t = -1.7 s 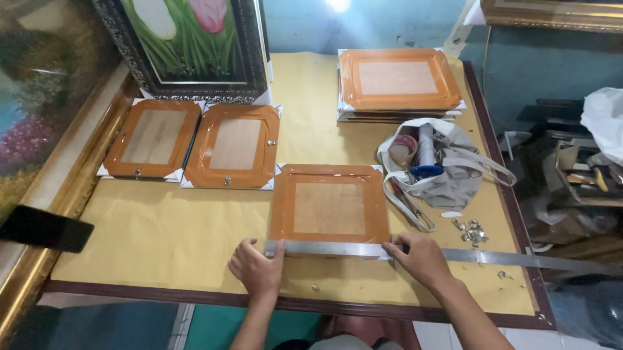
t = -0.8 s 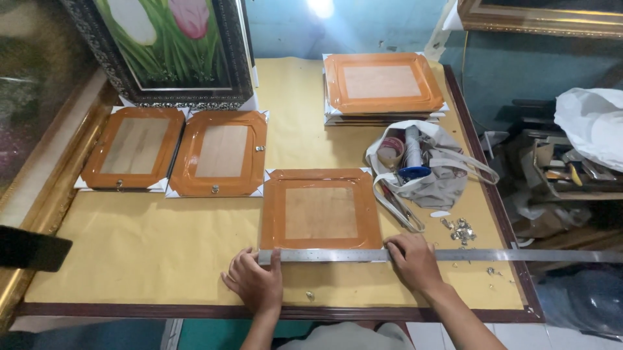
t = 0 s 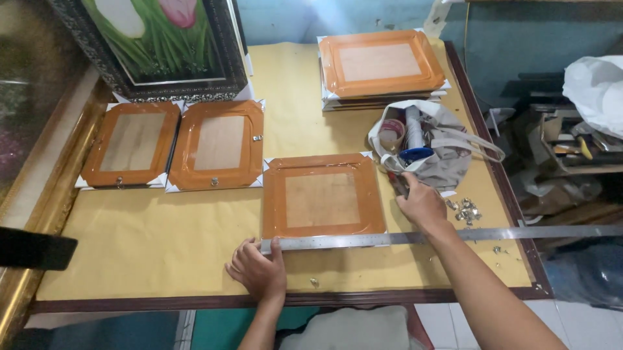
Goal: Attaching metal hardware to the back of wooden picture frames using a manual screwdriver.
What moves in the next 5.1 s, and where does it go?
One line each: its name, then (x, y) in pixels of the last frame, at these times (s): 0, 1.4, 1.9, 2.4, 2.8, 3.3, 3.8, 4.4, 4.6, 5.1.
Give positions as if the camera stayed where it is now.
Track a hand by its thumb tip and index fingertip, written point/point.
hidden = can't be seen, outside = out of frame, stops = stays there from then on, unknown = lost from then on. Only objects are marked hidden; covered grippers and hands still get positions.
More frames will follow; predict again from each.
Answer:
screwdriver with clear and red handle: (400, 186) (445, 221) (432, 219) (430, 220) (432, 219) (431, 219) (429, 218) (428, 218) (425, 217) (425, 211)
right hand: (403, 197)/(404, 175) (424, 218)/(421, 208) (402, 218)/(408, 220) (399, 221)/(405, 225) (397, 221)/(405, 221) (398, 220)/(404, 220) (399, 219)/(405, 221) (400, 219)/(404, 220) (399, 217)/(403, 219) (396, 210)/(402, 212)

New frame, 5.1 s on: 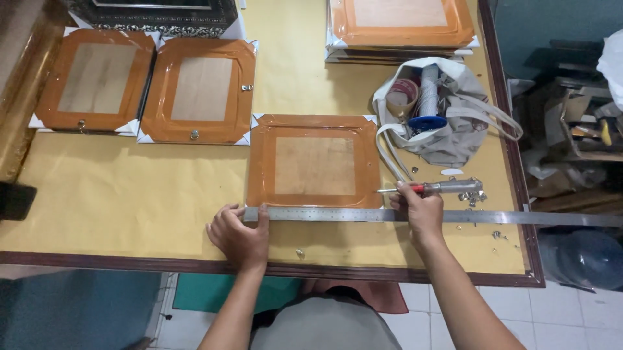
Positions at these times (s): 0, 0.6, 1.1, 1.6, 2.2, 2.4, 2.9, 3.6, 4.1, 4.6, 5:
long steel ruler: (448, 216) (442, 215) (436, 216) (435, 215) (437, 215) (436, 215) (436, 215) (441, 216) (444, 216) (438, 223) (377, 230)
screwdriver with clear and red handle: (428, 188) (356, 184) (354, 185) (355, 186) (357, 189) (355, 187) (356, 189) (356, 188) (383, 177) (409, 222) (391, 228)
left hand: (263, 207)/(242, 213) (262, 208)/(243, 213) (263, 208)/(243, 212) (262, 208)/(242, 212) (263, 207)/(243, 212) (263, 208)/(243, 212) (263, 207)/(243, 212) (265, 208)/(244, 211) (334, 220)/(328, 194) (333, 228)/(338, 211) (280, 236)/(283, 220)
right hand: (396, 183)/(402, 186) (325, 190)/(334, 190) (327, 192)/(334, 190) (327, 194)/(334, 192) (329, 194)/(336, 192) (326, 194)/(334, 193) (326, 196)/(334, 193) (327, 195)/(336, 194) (359, 168)/(364, 176) (387, 204)/(391, 207) (376, 217)/(381, 219)

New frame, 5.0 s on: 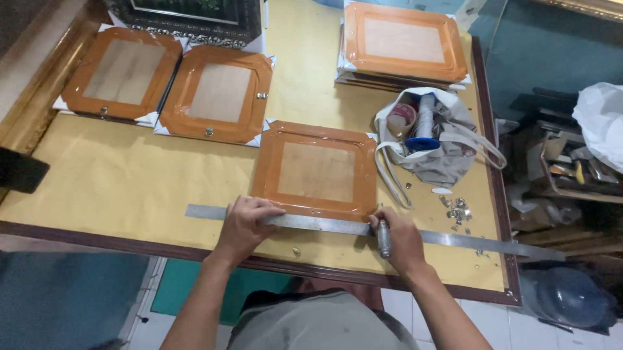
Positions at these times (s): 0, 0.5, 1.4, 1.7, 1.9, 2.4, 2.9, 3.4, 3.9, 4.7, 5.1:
long steel ruler: (370, 229) (340, 239) (327, 244) stops
screwdriver with clear and red handle: (383, 231) (322, 248) (363, 226) (399, 241) (412, 234) (474, 244) (472, 244) (471, 245) (468, 246) (500, 240) (450, 250)
small metal frame hanger: hidden hidden hidden hidden hidden hidden (448, 217) (444, 217) (439, 219) (441, 221) (430, 215)
left hand: (279, 229)/(283, 214) (219, 234)/(220, 216) (316, 235)/(306, 201) (332, 227)/(318, 201) (375, 236)/(373, 212) (447, 223)/(454, 212) (449, 224)/(451, 221) (442, 224)/(452, 217) (438, 225)/(438, 223) (441, 223)/(446, 222) (430, 217)/(432, 214)
right hand: (370, 220)/(374, 222) (312, 238)/(314, 235) (339, 221)/(347, 203) (392, 237)/(400, 212) (416, 237)/(421, 215) (460, 233)/(468, 212) (456, 226)/(463, 217) (461, 227)/(459, 222) (460, 223)/(457, 219) (474, 225)/(472, 225) (438, 227)/(437, 223)

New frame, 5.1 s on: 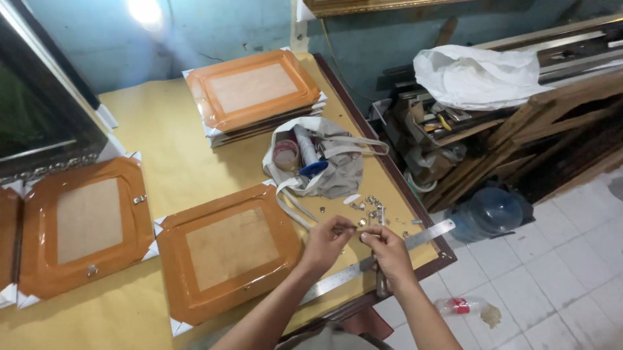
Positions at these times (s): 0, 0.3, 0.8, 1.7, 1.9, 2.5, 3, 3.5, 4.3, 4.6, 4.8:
screwdriver with clear and red handle: (383, 251) (322, 251) (275, 266) (275, 263) (273, 264) (275, 265) (274, 264) (271, 263) (287, 239) (269, 252) (264, 252)
small metal frame hanger: (352, 229) (259, 251) (245, 267) (246, 269) (247, 269) (247, 269) (248, 267) (250, 267) (244, 273) (230, 269) (236, 277)
left hand: (353, 231)/(354, 227) (257, 255)/(257, 249) (249, 270)/(247, 265) (247, 277)/(247, 270) (246, 278)/(246, 270) (245, 277)/(245, 270) (247, 274)/(247, 270) (245, 271)/(244, 268) (242, 274)/(245, 271) (224, 272)/(225, 269) (230, 281)/(232, 277)
right hand: (364, 236)/(362, 232) (295, 252)/(295, 245) (252, 273)/(247, 265) (254, 270)/(250, 263) (255, 271)/(249, 265) (256, 273)/(252, 266) (255, 271)/(251, 265) (255, 266)/(247, 233) (290, 228)/(287, 224) (266, 278)/(270, 243) (267, 275)/(263, 247)

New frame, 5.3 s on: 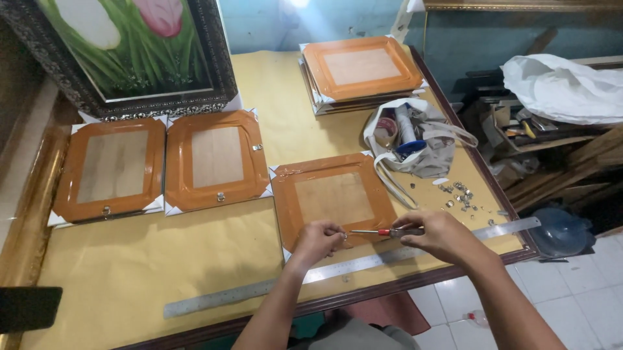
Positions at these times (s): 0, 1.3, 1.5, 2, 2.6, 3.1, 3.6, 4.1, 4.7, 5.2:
screwdriver with clear and red handle: (389, 232) (368, 226) (366, 226) (366, 229) (363, 227) (369, 229) (365, 230) stops
right hand: (400, 240)/(391, 226) (373, 228)/(364, 213) (370, 227)/(359, 216) (375, 231)/(366, 224) (370, 228)/(363, 224) (380, 231)/(367, 222) (373, 230)/(360, 224) (370, 230)/(359, 230) stops

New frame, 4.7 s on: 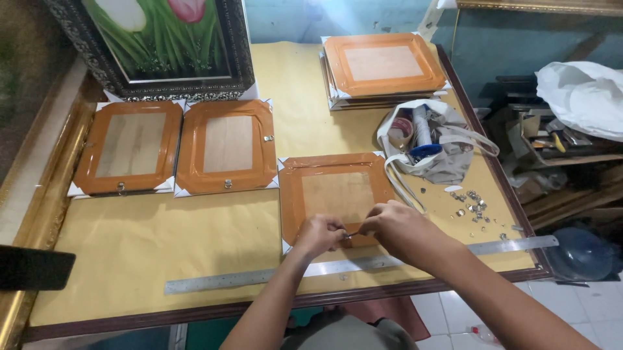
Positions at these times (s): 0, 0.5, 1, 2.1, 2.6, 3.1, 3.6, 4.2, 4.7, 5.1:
right hand: (376, 234)/(364, 234) (374, 230)/(363, 234) (374, 232)/(362, 235) (373, 234)/(376, 235) (378, 225)/(371, 226) (390, 235)/(378, 229) (385, 236)/(372, 240) (394, 230)/(372, 233) (390, 231)/(375, 230) (377, 229)/(391, 227)

